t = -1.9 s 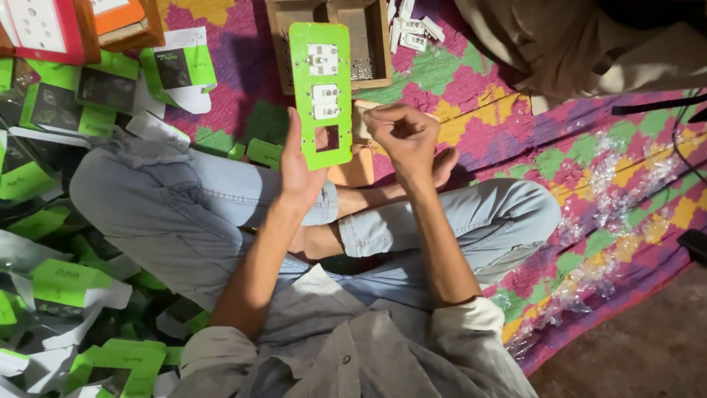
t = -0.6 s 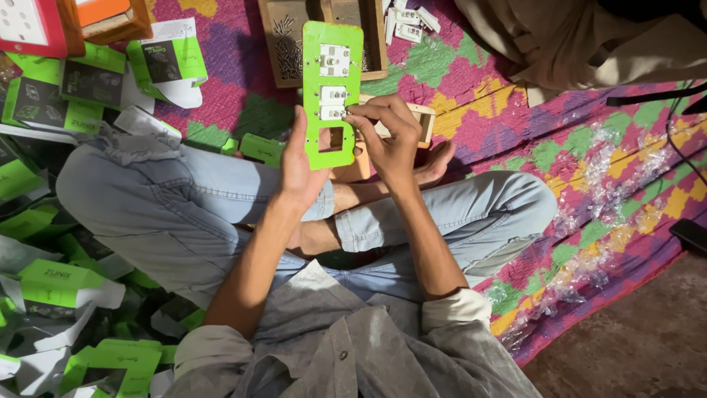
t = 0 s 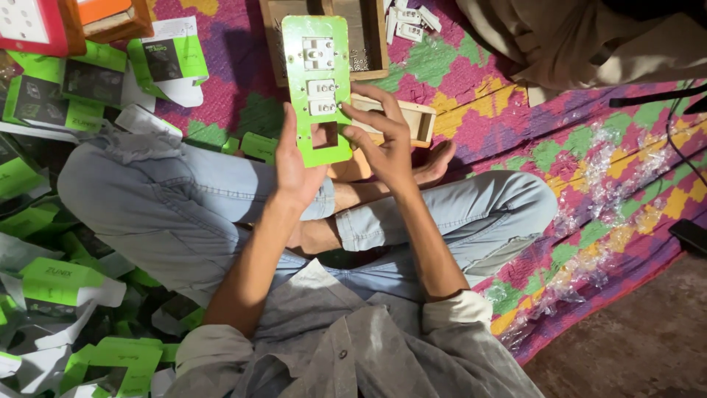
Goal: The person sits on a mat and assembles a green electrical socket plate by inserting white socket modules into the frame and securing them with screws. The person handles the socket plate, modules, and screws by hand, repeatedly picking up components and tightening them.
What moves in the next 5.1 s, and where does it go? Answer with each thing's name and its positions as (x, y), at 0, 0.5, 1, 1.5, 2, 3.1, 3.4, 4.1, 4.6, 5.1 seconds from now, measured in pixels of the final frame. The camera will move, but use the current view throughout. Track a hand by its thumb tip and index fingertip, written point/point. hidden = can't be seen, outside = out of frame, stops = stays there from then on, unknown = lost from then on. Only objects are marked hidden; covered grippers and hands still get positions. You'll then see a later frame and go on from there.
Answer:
green socket plate: (318, 91) (317, 88) (314, 87) (314, 88) (314, 88) (313, 89) (309, 90) (319, 89) (378, 92) (324, 102)
left hand: (284, 106)/(321, 91) (281, 105)/(326, 91) (279, 103)/(322, 87) (279, 103)/(324, 90) (279, 103)/(323, 90) (291, 115)/(315, 94) (273, 104)/(321, 94) (297, 112)/(321, 94) (344, 128)/(328, 95) (301, 105)/(306, 99)
right hand: (343, 133)/(344, 111) (345, 134)/(350, 117) (342, 136)/(351, 116) (342, 139)/(350, 114) (340, 141)/(351, 113) (513, 395)/outside outside (363, 143)/(366, 111) (373, 134)/(380, 106) (338, 160)/(344, 153)

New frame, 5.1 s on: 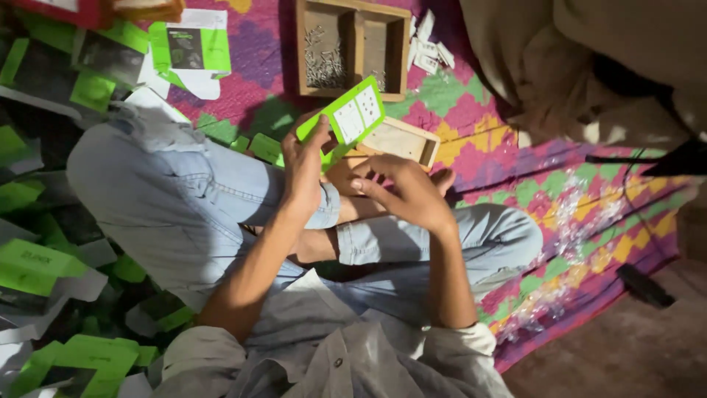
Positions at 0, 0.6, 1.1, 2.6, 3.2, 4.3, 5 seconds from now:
green socket plate: (345, 121) (355, 129) (348, 126) (377, 152) (364, 163) (375, 141) (376, 152)
white socket module: hidden outside hidden (349, 158) (355, 175) (358, 154) (356, 159)
left hand: (324, 120)/(326, 114) (340, 125)/(345, 116) (309, 117)/(323, 129) (324, 125)/(358, 131) (351, 141)/(363, 142) (325, 126)/(353, 124) (368, 155)/(365, 136)
right hand: (357, 179)/(362, 173) outside unknown

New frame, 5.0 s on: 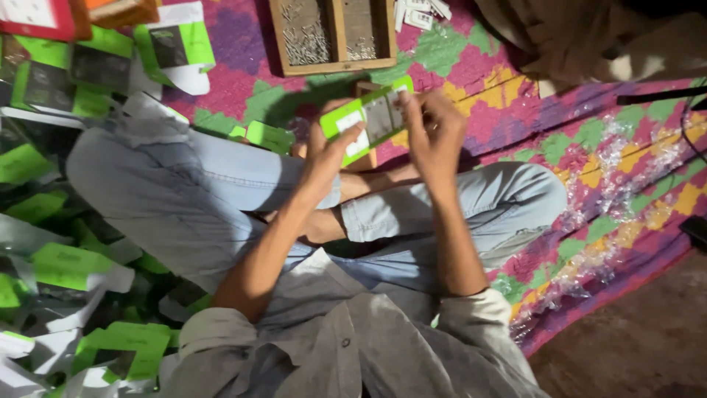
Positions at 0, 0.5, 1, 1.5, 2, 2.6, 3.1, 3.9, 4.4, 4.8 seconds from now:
green socket plate: (368, 121) (377, 143) (377, 138) (380, 131) (374, 136) (373, 135) (386, 121) (382, 127) (379, 127) (263, 52)
white socket module: (350, 132) (366, 145) (365, 142) (362, 139) (359, 144) (362, 142) (353, 118) (357, 125) (351, 137) (289, 105)
small metal screw: hidden hidden hidden (386, 92) (362, 126) hidden hidden hidden hidden hidden
left hand: (362, 125)/(358, 106) (374, 140)/(368, 125) (373, 135)/(366, 119) (372, 134)/(369, 117) (371, 140)/(369, 121) (370, 141)/(367, 122) (370, 137)/(341, 81) (382, 160)/(368, 107) (370, 168)/(342, 116) (249, 99)/(289, 76)
right hand: (402, 96)/(403, 109) (320, 57)/(315, 43) (315, 38)/(315, 34) (397, 87)/(393, 82) (372, 129)/(371, 121) (366, 134)/(376, 101) (412, 83)/(414, 104) (400, 85)/(404, 102) (433, 84)/(416, 91) (408, 95)/(411, 89)

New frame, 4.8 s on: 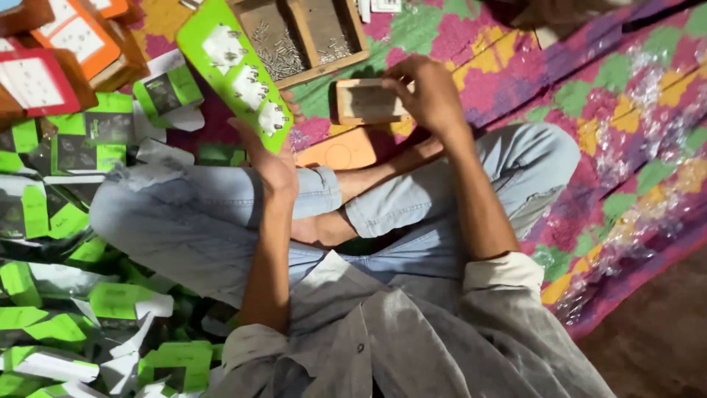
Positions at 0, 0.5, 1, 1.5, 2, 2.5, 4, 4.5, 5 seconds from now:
green socket plate: (235, 75) (225, 76) (235, 73) (250, 72) (272, 72) (284, 74) stops
white socket module: (272, 118) (266, 116) (272, 115) (283, 115) (301, 116) (309, 118) stops
left hand: (231, 122)/(267, 91) (215, 121)/(252, 82) (224, 118)/(270, 83) (232, 112)/(289, 84) (254, 110)/(295, 83) (264, 111)/(299, 87) stops
right hand: (390, 80)/(392, 73) (352, 46)/(340, 36) (353, 37)/(337, 35) (350, 40)/(346, 31) (345, 102)/(340, 91) (326, 115)/(322, 102) (327, 117)/(326, 104) stops

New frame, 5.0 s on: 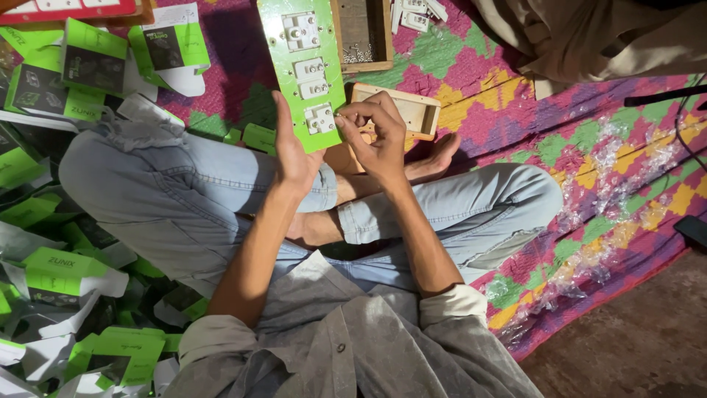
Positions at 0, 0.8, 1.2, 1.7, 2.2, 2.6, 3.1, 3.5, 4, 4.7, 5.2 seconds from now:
green socket plate: (305, 70) (315, 72) (301, 68) (304, 68) (299, 66) (299, 67) (297, 67) (298, 67) (296, 67) (301, 65) (348, 61)
white socket module: (319, 119) (325, 122) (315, 118) (318, 119) (315, 117) (315, 117) (315, 116) (314, 116) (313, 117) (318, 114) (339, 109)
left hand: (273, 97)/(318, 80) (281, 100)/(322, 81) (268, 96)/(318, 79) (270, 96)/(317, 79) (265, 96)/(318, 80) (264, 96)/(317, 80) (263, 97)/(314, 78) (263, 95)/(317, 79) (262, 94)/(316, 78) (275, 100)/(320, 86) (344, 116)/(305, 86)
right hand: (339, 120)/(344, 110) (341, 126)/(349, 118) (335, 137)/(339, 113) (338, 130)/(343, 115) (333, 137)/(347, 114) (330, 142)/(345, 114) (332, 142)/(346, 116) (332, 143)/(347, 119) (331, 142)/(347, 119) (332, 136)/(351, 105) (357, 122)/(366, 80)

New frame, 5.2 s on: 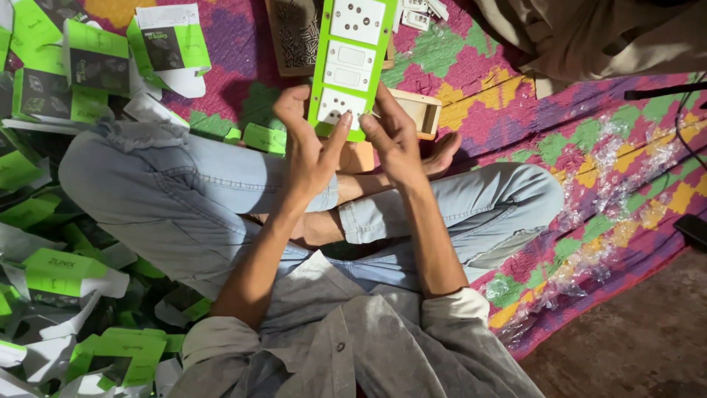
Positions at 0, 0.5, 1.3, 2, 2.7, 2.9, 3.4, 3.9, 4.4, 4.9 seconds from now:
green socket plate: (350, 61) (333, 73) (218, 40) (250, 45) (262, 48) (265, 49) (278, 53) (292, 56) (331, 61) (358, 134)
white socket module: (340, 109) (336, 122) (255, 89) (275, 95) (286, 100) (287, 100) (296, 104) (305, 105) (358, 99) (389, 135)
small metal screw: hidden hidden hidden hidden (320, 34) (340, 74) (319, 101) hidden hidden hidden
left hand: (346, 116)/(306, 87) (344, 121)/(325, 89) (261, 86)/(216, 62) (285, 90)/(247, 66) (295, 96)/(260, 71) (298, 96)/(259, 68) (306, 101)/(272, 77) (312, 103)/(283, 79) (359, 138)/(306, 73) (378, 169)/(391, 124)
right hand: (359, 122)/(368, 80) (360, 130)/(361, 86) (317, 47)/(301, 33) (320, 46)/(304, 29) (322, 39)/(321, 31) (338, 74)/(340, 72) (325, 108)/(325, 100) (328, 104)/(337, 94) (385, 90)/(376, 95) (402, 102)/(409, 105)

